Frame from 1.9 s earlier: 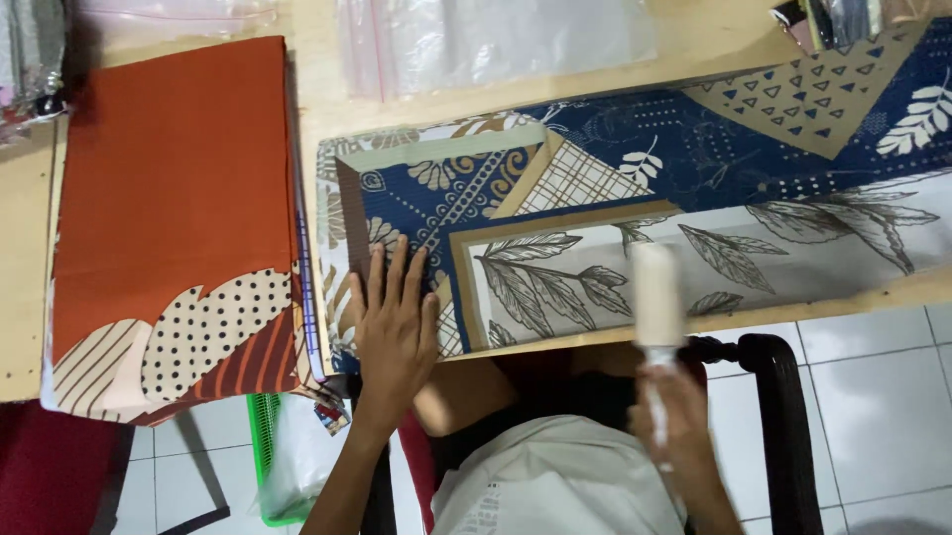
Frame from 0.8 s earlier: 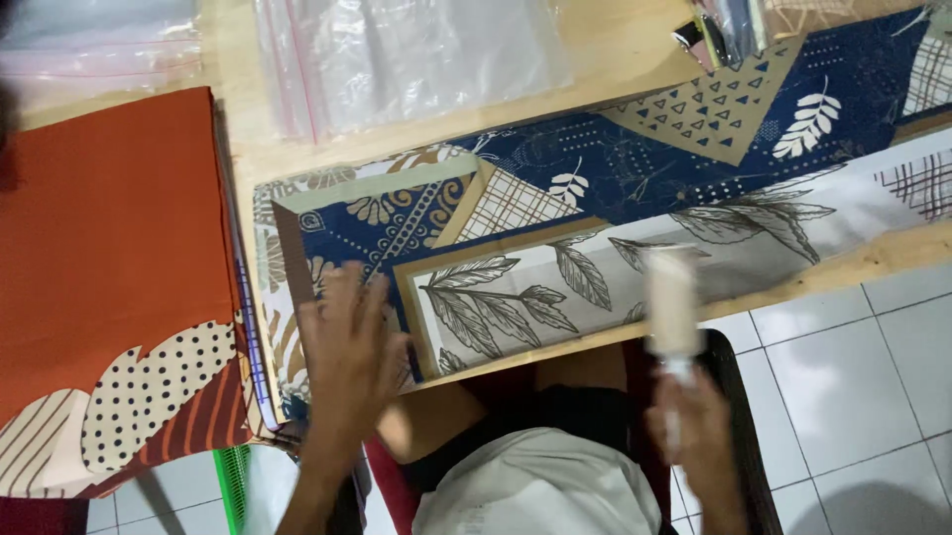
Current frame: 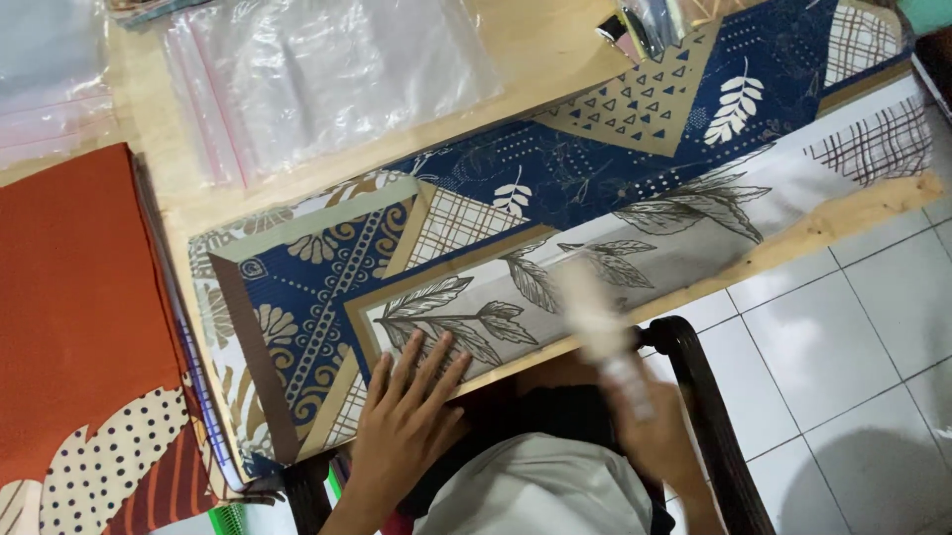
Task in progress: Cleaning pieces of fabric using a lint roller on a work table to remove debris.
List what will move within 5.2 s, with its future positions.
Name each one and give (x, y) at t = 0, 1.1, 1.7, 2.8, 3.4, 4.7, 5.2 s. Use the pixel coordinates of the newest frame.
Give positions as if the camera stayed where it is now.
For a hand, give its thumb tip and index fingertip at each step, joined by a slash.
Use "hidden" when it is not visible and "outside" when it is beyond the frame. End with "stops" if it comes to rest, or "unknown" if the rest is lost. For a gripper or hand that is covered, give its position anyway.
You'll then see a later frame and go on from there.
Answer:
lint roller with white handle: (595, 318) (733, 254) (734, 259) (242, 260) (237, 240) (447, 383) (623, 302)
left hand: (464, 409)/(468, 354) (456, 412)/(460, 356) (458, 414)/(461, 353) (363, 457)/(336, 412) (330, 470)/(261, 423) (351, 378)/(317, 343) (354, 375)/(326, 341)
right hand: (610, 382)/(605, 382) (729, 312)/(744, 306) (727, 317)/(741, 309) (306, 250)/(279, 231) (298, 275)/(299, 260) (474, 437)/(471, 453) (632, 377)/(621, 362)

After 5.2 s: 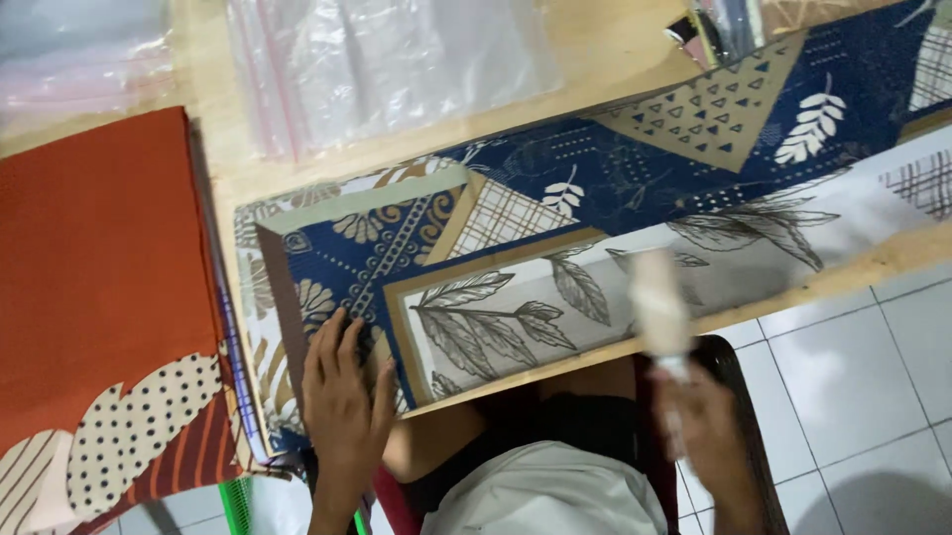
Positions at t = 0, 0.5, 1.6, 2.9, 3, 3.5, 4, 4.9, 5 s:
lint roller with white handle: (662, 315) (741, 287) (193, 270) outside outside (95, 138) (411, 7) (460, 98) (463, 98)
navy and grey leaf-patterned fabric: (613, 218) (613, 218) (597, 221) (525, 247) (527, 252) (573, 253) (641, 226) (664, 206) (665, 206)
left hand: (387, 359)/(363, 322) (387, 362)/(356, 322) (292, 418)/(237, 380) (153, 479)/(143, 451) (129, 496)/(124, 466) (271, 458)/(281, 429) (502, 363)/(538, 343) (582, 336)/(611, 315) (590, 336)/(616, 314)
right hand: (665, 394)/(653, 376) (734, 344)/(722, 354) (275, 232)/(280, 237) (111, 240)/(77, 247) (94, 248)/(63, 256) (196, 157)/(155, 154) (453, 93)/(461, 110) (513, 150)/(504, 120) (519, 150)/(510, 123)

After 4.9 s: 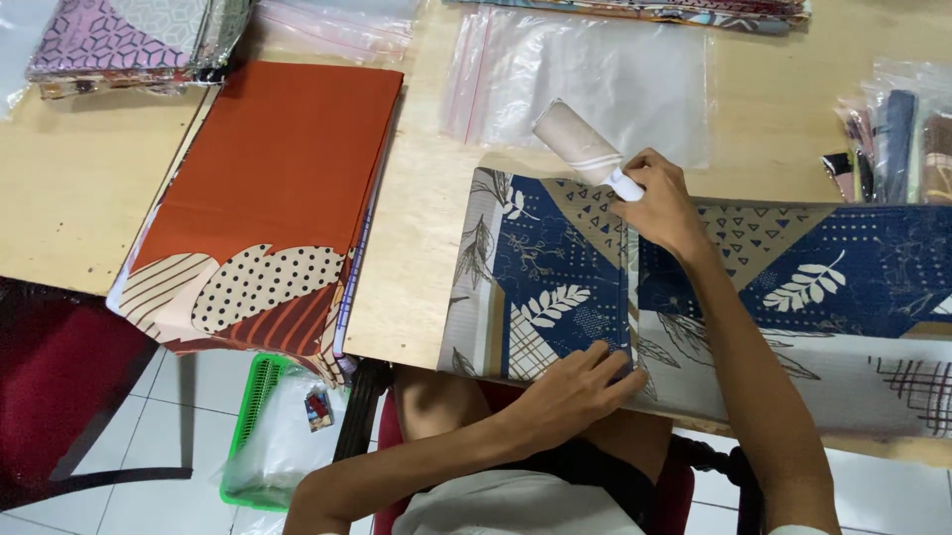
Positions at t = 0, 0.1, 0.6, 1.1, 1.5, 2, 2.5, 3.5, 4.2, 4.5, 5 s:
lint roller with white handle: (585, 150) (587, 152) (585, 161) (587, 164) (590, 164) (594, 164) (678, 105) (807, 97) (675, 124) (716, 7) outside
clear plastic zip bag: (588, 86) (588, 86) (588, 86) (588, 86) (588, 86) (588, 86) (588, 86) (600, 90) (585, 186) (595, 100) (570, 99)
left hand: (606, 382)/(639, 373) (613, 385)/(644, 375) (617, 398)/(644, 380) (617, 398)/(649, 381) (618, 398)/(651, 384) (620, 398)/(653, 385) (651, 314)/(650, 274) (671, 76)/(686, 75) (517, 248)/(534, 257) (512, 150)/(533, 145) (620, 186)/(633, 181)
right hand: (611, 208)/(614, 181) (616, 210)/(618, 186) (618, 213)/(617, 187) (622, 213)/(618, 186) (626, 213)/(620, 190) (629, 213)/(623, 183) (674, 169)/(698, 168) (746, 144)/(737, 157) (662, 187)/(673, 183) (691, 67)/(705, 68) (652, 24)/(666, 17)

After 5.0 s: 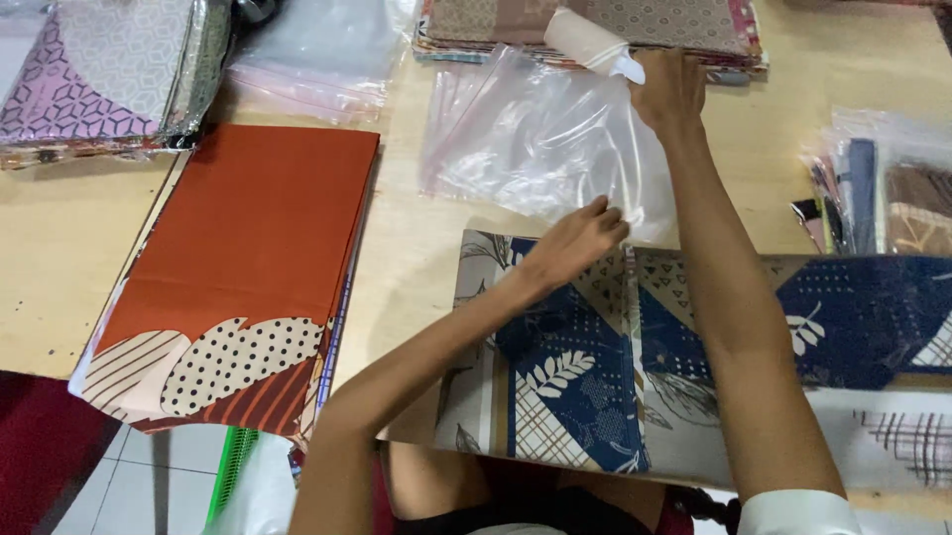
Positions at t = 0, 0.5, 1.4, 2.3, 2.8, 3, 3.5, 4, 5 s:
lint roller with white handle: (593, 46) (552, 54) (683, 131) (672, 226) (641, 247) (660, 238) (665, 240) (661, 245) (662, 292)
clear plastic zip bag: (547, 146) (556, 152) (633, 292) (552, 323) (557, 327) stops
left hand: (602, 235)/(615, 231) (626, 193)/(612, 212) (525, 369)/(551, 356) (439, 416)/(470, 418) (436, 437)/(461, 435) (433, 427)/(467, 403) (461, 398)/(455, 365) (448, 390)/(450, 363) (502, 454)/(527, 403)
right hand: (623, 77)/(635, 70) (587, 86)/(585, 85) (672, 185)/(673, 180) (648, 298)/(674, 296) (647, 305)/(666, 305) (633, 310)/(666, 310) (634, 314)/(662, 315) (635, 313)/(657, 312) (652, 389)/(674, 357)

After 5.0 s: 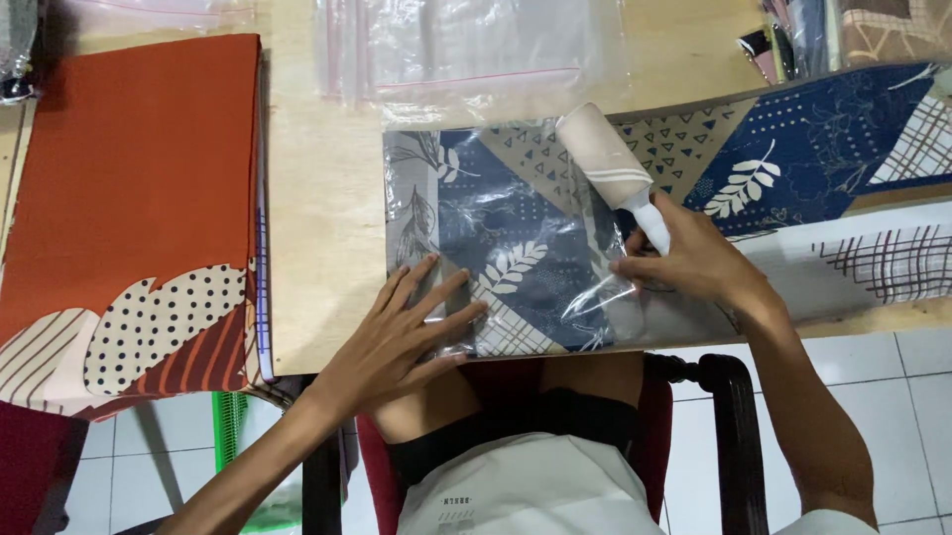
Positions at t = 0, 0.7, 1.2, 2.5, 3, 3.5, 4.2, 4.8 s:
lint roller with white handle: (611, 165) (616, 208) (615, 213) (543, 143) (575, 118) (625, 76) (596, 99) (609, 92)
left hand: (468, 365)/(485, 309) (455, 348)/(484, 309) (452, 349)/(483, 311) (467, 270)/(463, 210) (463, 269)/(461, 208) (464, 271)/(460, 211) (459, 259)/(459, 205) (398, 240)/(399, 204)
right hand: (613, 270)/(633, 234) (622, 328)/(636, 268) (627, 323)/(637, 289) (569, 197)/(582, 190) (578, 193)/(589, 177) (610, 152)/(609, 130) (581, 183)/(608, 170) (582, 180)/(619, 161)

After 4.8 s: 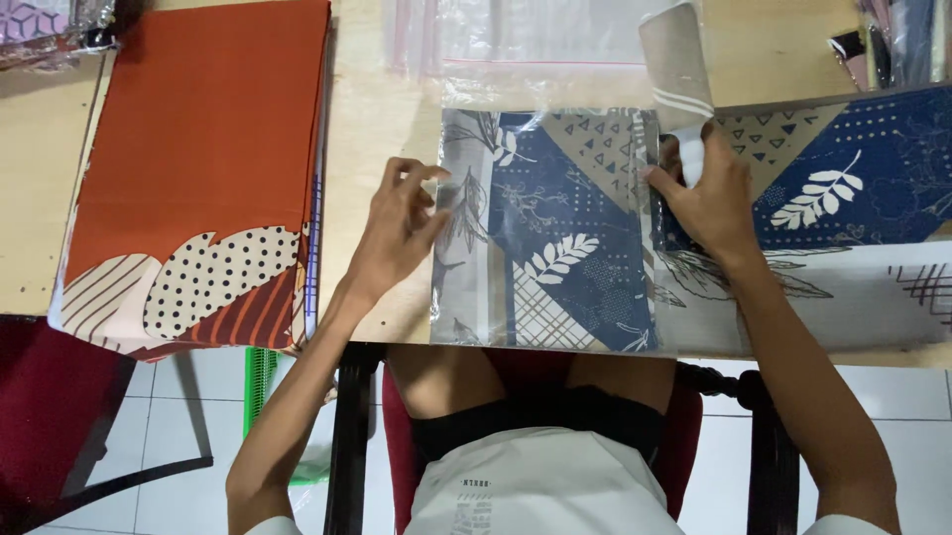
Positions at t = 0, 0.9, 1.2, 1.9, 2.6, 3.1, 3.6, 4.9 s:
lint roller with white handle: (680, 82) (674, 84) (673, 85) (674, 83) (681, 78) outside outside (470, 126)
clear plastic zip bag: (547, 205) (548, 203) (547, 205) (548, 204) (546, 203) (554, 59) outside outside
left hand: (444, 216)/(449, 180) (454, 356)/(437, 285) (445, 342)/(428, 301) (435, 345)/(438, 326) (450, 203)/(418, 173) (458, 137)/(437, 143) (482, 80)/(483, 93) (531, 355)/(568, 302)
right hand: (638, 173)/(680, 157) (635, 179)/(674, 163) (637, 178)/(673, 162) (635, 179)/(671, 159) (645, 172)/(680, 161) (678, 33)/(693, 10) outside (523, 140)/(519, 127)

